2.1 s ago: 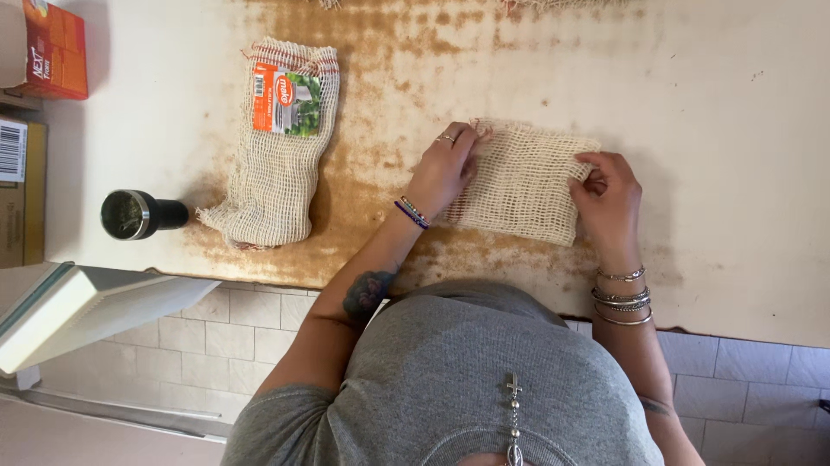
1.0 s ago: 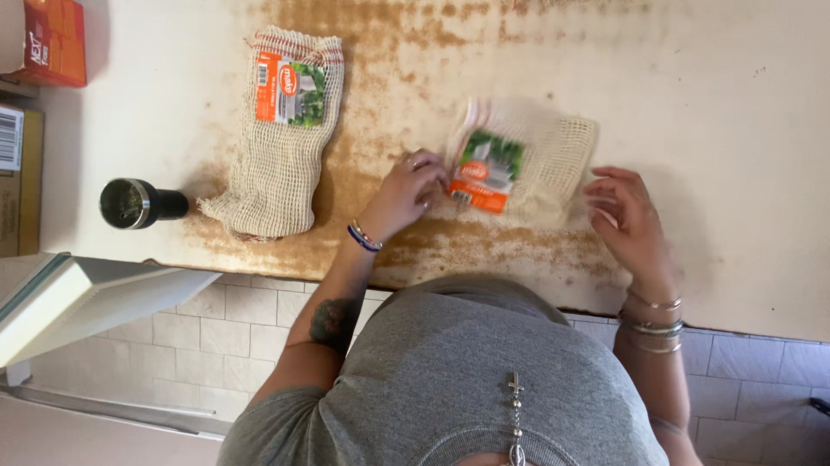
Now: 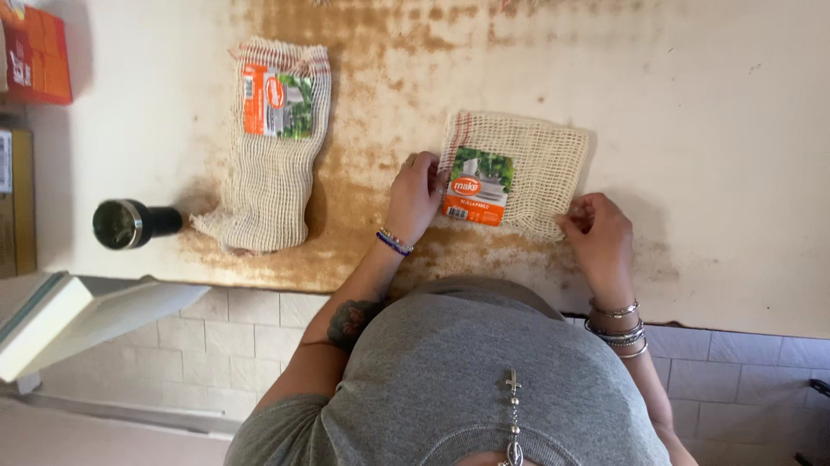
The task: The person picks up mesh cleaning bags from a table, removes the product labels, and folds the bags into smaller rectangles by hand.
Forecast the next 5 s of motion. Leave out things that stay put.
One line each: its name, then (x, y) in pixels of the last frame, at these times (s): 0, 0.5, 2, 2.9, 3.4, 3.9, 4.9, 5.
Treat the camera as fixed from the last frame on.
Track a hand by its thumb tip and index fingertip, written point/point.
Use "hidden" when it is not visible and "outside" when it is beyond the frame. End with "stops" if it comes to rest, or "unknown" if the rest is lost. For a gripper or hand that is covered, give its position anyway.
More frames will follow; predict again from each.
cream mesh cloth with label: (516, 175) (515, 186) outside hidden hidden hidden hidden hidden
cream mesh cloth with red stripes: (272, 153) (272, 153) (272, 149) (460, 187) (466, 189) (471, 195) (525, 217) (534, 209)
orange and green product label: (278, 102) (278, 102) (276, 98) (476, 127) stops
left hand: (445, 172)/(438, 167) (465, 186)/(446, 142) (270, 134)/(266, 115) (388, 222)/(388, 218) (443, 253)/(437, 248) (466, 266)/(469, 263) (359, 216)/(360, 218) (370, 223)/(367, 222)
right hand: (557, 218)/(573, 210) (559, 211)/(566, 169) (591, 184)/(586, 172) (483, 279)/(480, 274) (476, 269)/(482, 272) (478, 278)/(482, 274) (632, 278)/(630, 278) (610, 274)/(610, 277)

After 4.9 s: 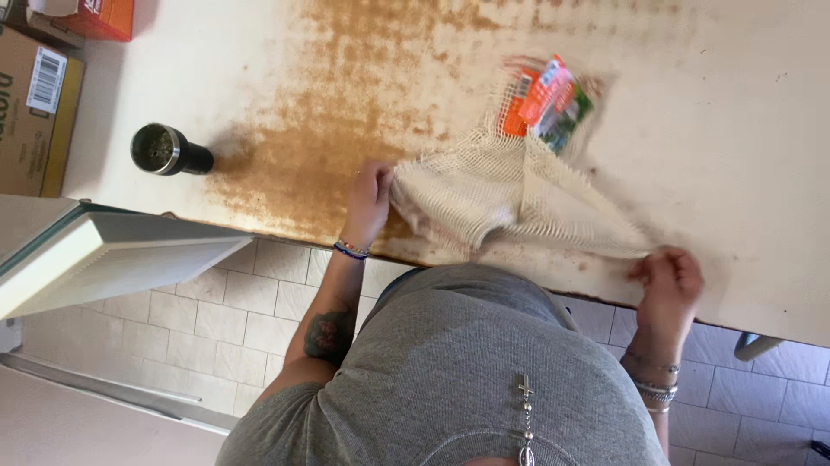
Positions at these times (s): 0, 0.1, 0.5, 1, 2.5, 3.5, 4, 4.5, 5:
cream mesh cloth with red stripes: (551, 188) (559, 186) (552, 178) (546, 199) (546, 218) (562, 186) (551, 185) (545, 208) (544, 199)
cream mesh cloths with label: (454, 188) (463, 189) (460, 177) (459, 172) (458, 222) (417, 191) (424, 181) (308, 141) (314, 127)
left hand: (389, 174)/(389, 177) (398, 182)/(395, 181) (497, 232)/(506, 201) (465, 206)/(465, 187) (473, 157)/(480, 164) (507, 191)/(496, 151) (445, 168)/(456, 153) (257, 108)/(281, 69) (478, 163)/(501, 134)
right hand: (652, 258)/(650, 257) (629, 255)/(629, 258) (560, 230)/(580, 192) (579, 248)/(569, 217) (550, 220)/(553, 248) (523, 237)/(534, 218) (528, 236)/(521, 210) (565, 238)/(566, 218) (609, 205)/(612, 183)

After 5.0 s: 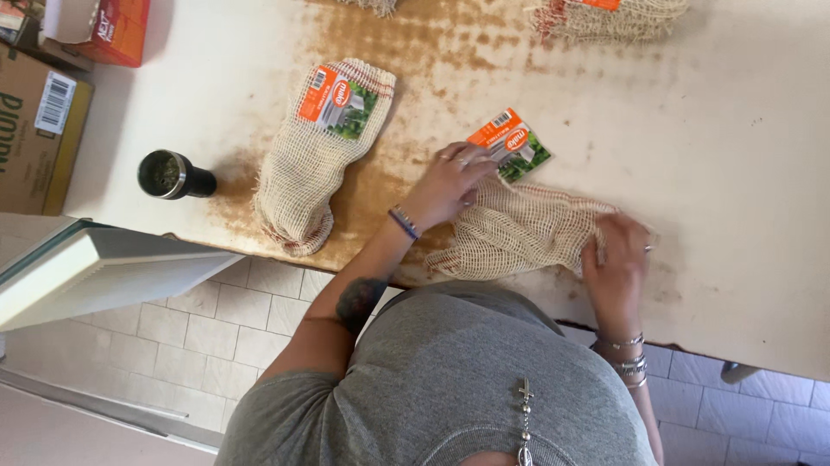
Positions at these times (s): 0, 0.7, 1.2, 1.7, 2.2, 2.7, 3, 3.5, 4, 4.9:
cream mesh cloth with red stripes: (534, 230) (535, 227) (586, 199) (637, 183) (536, 174) (545, 173) (542, 199) (534, 203) (534, 185) (538, 183)
orange and green product label: (510, 145) (510, 145) (510, 145) (510, 145) (510, 145) (510, 145) (545, 56) (509, 94) (460, 117) (585, 237)
left hand: (472, 193)/(494, 168) (511, 165)/(515, 159) (579, 155)/(557, 139) (495, 192)/(499, 191) (442, 143)/(449, 148) (489, 111)/(514, 95) (506, 135)/(495, 102) (493, 110)/(501, 88) (396, 115)/(410, 99) (526, 162)/(535, 160)
right hand: (595, 239)/(597, 219) (629, 221)/(627, 212) (691, 198)/(730, 191) (805, 293)/(789, 292) (606, 268)/(600, 248) (568, 258)/(608, 216) (542, 256)/(567, 213) (565, 212)/(566, 213) (585, 186)/(583, 171) (605, 245)/(615, 237)

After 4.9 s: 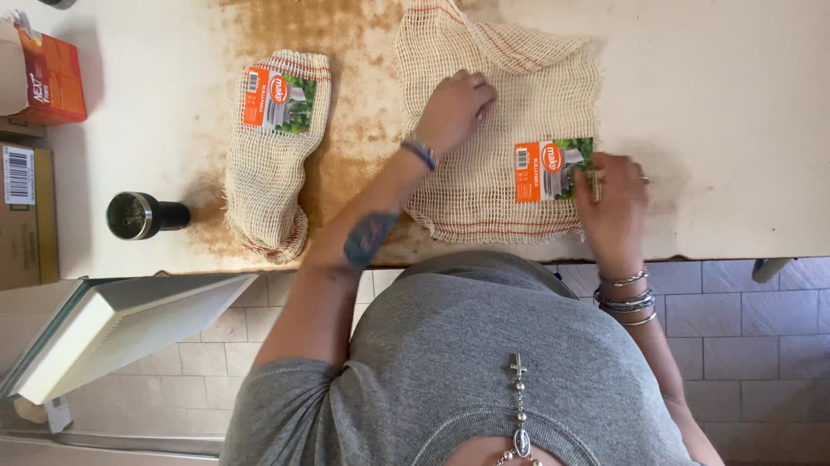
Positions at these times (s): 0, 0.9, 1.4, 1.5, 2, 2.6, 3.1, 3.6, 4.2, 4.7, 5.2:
cream mesh cloth with red stripes: (501, 127) (502, 120) (501, 120) (497, 125) (485, 138) (484, 140) (459, 134) (461, 137) (464, 140) (527, 230) (500, 134)
orange and green product label: (554, 170) (556, 166) (557, 169) (551, 171) (535, 189) (537, 189) (539, 138) (544, 145) (543, 142) (614, 214) (556, 73)
left hand: (484, 109)/(493, 104) (405, 142)/(393, 132) (419, 139)/(408, 133) (414, 145)/(408, 138) (409, 148)/(412, 133) (396, 133)/(391, 119) (404, 145)/(398, 121) (441, 240)/(442, 232) (439, 218)/(442, 212) (383, 197)/(370, 157) (420, 41)/(411, 27)
right hand: (580, 172)/(589, 162) (599, 171)/(610, 167) (573, 161)/(596, 153) (562, 170)/(594, 134) (547, 190)/(547, 157) (574, 151)/(577, 128) (549, 153)/(544, 131) (571, 196)/(563, 157) (574, 177)/(565, 158) (691, 239)/(671, 236) (587, 46)/(588, 37)

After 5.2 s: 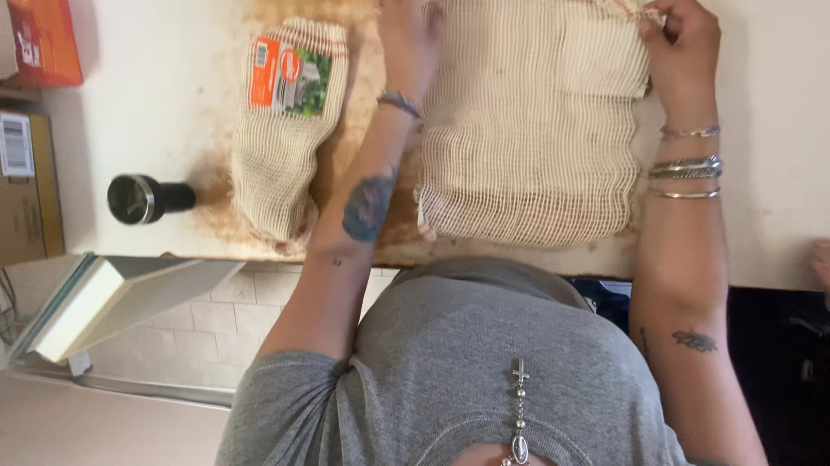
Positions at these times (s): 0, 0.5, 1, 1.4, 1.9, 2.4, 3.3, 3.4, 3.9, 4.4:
cream mesh cloth with red stripes: (532, 123) (530, 120) (526, 123) (519, 131) (521, 133) (521, 132) (525, 83) (523, 83) (522, 73) (516, 83)
left hand: (449, 9)/outside (601, 89)/(614, 25) (418, 191)/(407, 210) (414, 211)/(421, 201) (406, 246)/(425, 228) (425, 248)/(407, 248) (418, 50)/(405, 50) (417, 53)/(407, 42) (486, 37)/(504, 6) (586, 5)/outside
right hand: (647, 23)/(650, 13) (663, 2)/(668, 13) (600, 217)/(617, 204) (597, 227)/(625, 170) (594, 263)/(592, 235) (622, 243)/(621, 230) (639, 23)/(636, 39) (642, 15)/(640, 25) (620, 37)/(627, 1) (615, 39)/(613, 23)

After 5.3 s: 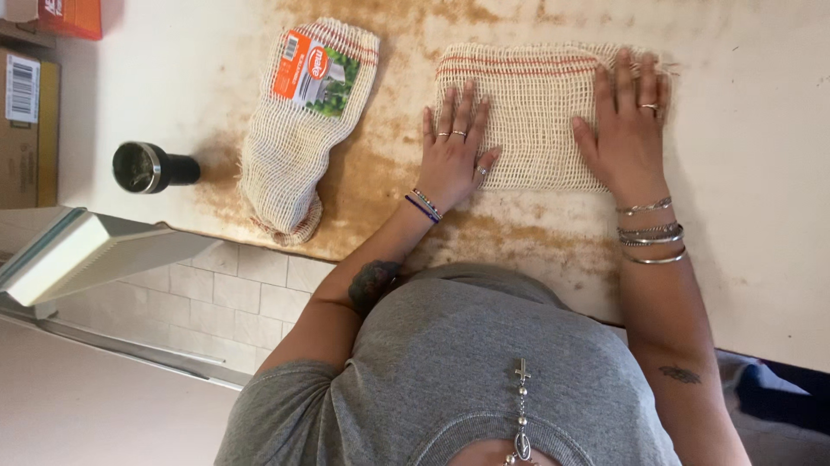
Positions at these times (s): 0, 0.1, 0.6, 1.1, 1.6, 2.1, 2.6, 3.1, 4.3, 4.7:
cream mesh cloth with red stripes: (545, 119) (542, 119) (548, 128) (520, 171) (527, 193) (534, 184) (531, 177) (527, 196) (517, 206) (515, 201)
left hand: (499, 147)/(485, 98) (501, 151)/(482, 100) (428, 122)/(443, 105) (431, 237)/(440, 219) (502, 149)/(504, 132) (495, 162)/(506, 146) (460, 153)/(496, 153) (482, 179)/(491, 175) (481, 196)/(491, 180) (481, 181)/(491, 176)
right hand: (579, 115)/(604, 63) (566, 121)/(611, 56) (465, 229)/(459, 199) (493, 281)/(489, 267) (599, 187)/(615, 176) (557, 222)/(585, 188) (557, 243)/(570, 192) (564, 246)/(565, 205) (564, 223)/(546, 204) (571, 231)/(548, 198)

